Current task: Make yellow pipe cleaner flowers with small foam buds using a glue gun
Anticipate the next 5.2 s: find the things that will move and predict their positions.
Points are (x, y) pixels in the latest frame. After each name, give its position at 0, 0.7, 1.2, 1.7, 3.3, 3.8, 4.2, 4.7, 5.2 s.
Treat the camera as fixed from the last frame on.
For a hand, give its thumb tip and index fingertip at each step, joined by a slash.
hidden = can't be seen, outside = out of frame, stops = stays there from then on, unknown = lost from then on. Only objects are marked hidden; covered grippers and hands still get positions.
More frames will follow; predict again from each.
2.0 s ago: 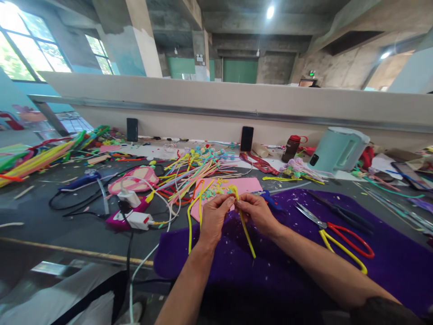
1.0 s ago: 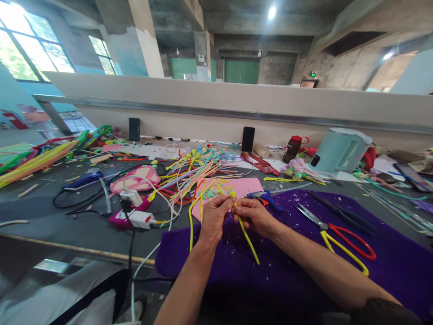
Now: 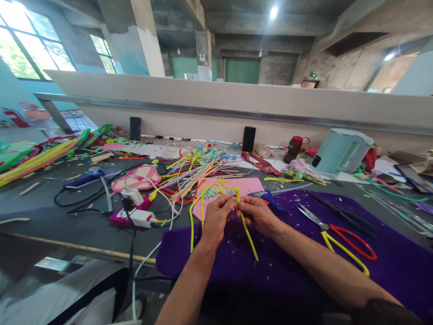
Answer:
yellow pipe cleaner with coiled bud: (243, 218) (237, 226) (244, 221) (250, 209) (247, 210) (250, 204) (249, 208) (247, 209) (244, 207)
scissors with red and yellow handles: (325, 229) (325, 229) (325, 229) (325, 229) (293, 181) (274, 146) (276, 156) (269, 183) hidden
right hand: (240, 204)/(240, 211) (246, 196)/(243, 199) (248, 210)/(247, 210) (309, 254)/(313, 263) (288, 196)/(296, 167) (291, 158)/(291, 139) (281, 170)/(285, 148) (269, 192)/(273, 171) unknown

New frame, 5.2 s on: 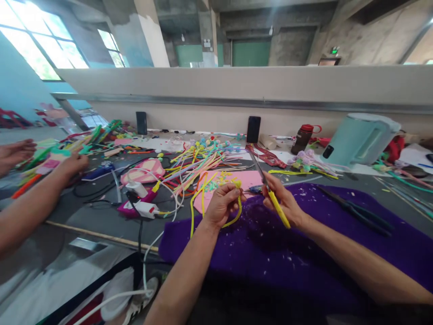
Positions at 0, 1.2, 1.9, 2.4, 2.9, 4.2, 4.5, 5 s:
yellow pipe cleaner with coiled bud: (239, 203) (255, 223) (255, 223) (255, 223) stops
left hand: (241, 191)/(239, 194) (248, 203)/(249, 201) (249, 202)/(250, 204) (248, 203)/(249, 204) (246, 203)/(247, 203) (247, 199)/(247, 200) stops

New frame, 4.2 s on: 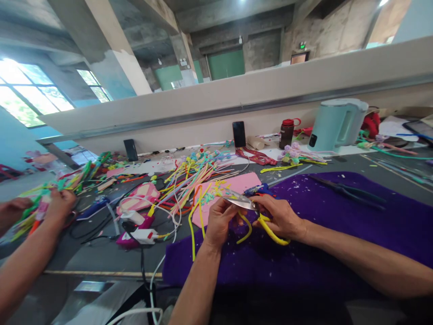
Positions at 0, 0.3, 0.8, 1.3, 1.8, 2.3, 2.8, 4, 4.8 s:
yellow pipe cleaner with coiled bud: (249, 225) (249, 224) (249, 224) (237, 226) (247, 229) (250, 236) (257, 236) (257, 236) (250, 230)
scissors with red and yellow handles: (257, 210) (258, 211) (258, 210) (259, 206) (259, 210) (256, 218) (257, 219) (257, 219) (260, 216)
left hand: (238, 205)/(239, 205) (238, 205)/(239, 205) (238, 205)/(238, 205) (229, 203)/(228, 206) (238, 204)/(235, 205) (242, 210)/(239, 207) (245, 213)/(243, 211) (245, 212)/(243, 211) (241, 209)/(239, 210)
right hand: (256, 225)/(250, 201) (256, 223)/(251, 200) (256, 223)/(251, 200) (259, 220)/(252, 199) (259, 226)/(252, 203) (257, 234)/(249, 208) (256, 237)/(249, 209) (256, 236)/(249, 211) (258, 229)/(251, 206)

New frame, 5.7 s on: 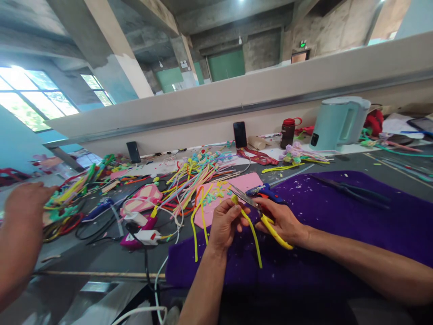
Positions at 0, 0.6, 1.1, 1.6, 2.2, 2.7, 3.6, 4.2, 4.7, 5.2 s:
scissors with red and yellow handles: (260, 213) (259, 214) (260, 213) (258, 215) (258, 213) (258, 213) (260, 196) (256, 200) (262, 212) (260, 213)
right hand: (259, 226)/(252, 203) (257, 228)/(252, 205) (259, 228)/(252, 205) (258, 230)/(252, 206) (257, 228)/(253, 205) (258, 227)/(253, 205) (257, 221)/(252, 201) (253, 220)/(247, 213) (260, 228)/(254, 204) (261, 225)/(255, 202)

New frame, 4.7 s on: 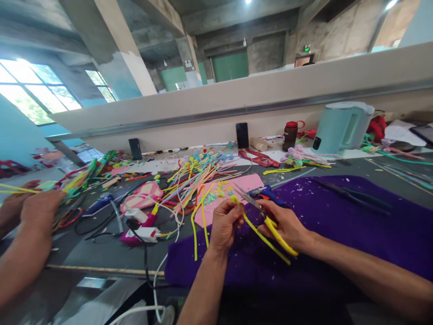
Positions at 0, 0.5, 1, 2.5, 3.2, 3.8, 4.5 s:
yellow pipe cleaner with coiled bud: (255, 229) (258, 231) (258, 229) (263, 232) (262, 232) (259, 235) (263, 235)

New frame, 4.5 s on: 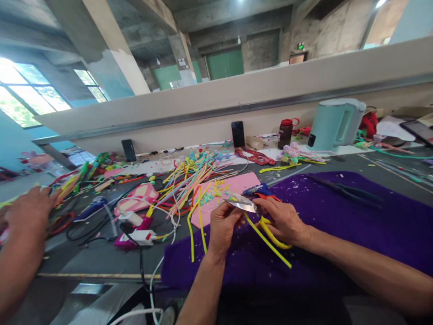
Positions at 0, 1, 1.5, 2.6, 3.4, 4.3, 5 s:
yellow pipe cleaner with coiled bud: (259, 234) (258, 234) (257, 233) (266, 235) (267, 235) (266, 239) (267, 240)
scissors with red and yellow handles: (258, 213) (258, 212) (259, 212) (259, 202) (259, 202) (259, 206) (258, 206)
left hand: (243, 208)/(243, 207) (242, 207)/(243, 207) (242, 207)/(242, 207) (257, 215)/(254, 219) (258, 220)/(255, 219) (254, 217)/(249, 207) (249, 215)/(250, 212)
right hand: (259, 225)/(254, 202) (259, 225)/(254, 203) (260, 223)/(255, 203) (258, 225)/(251, 209) (260, 226)/(251, 206) (259, 232)/(251, 215) (259, 232)/(250, 214)

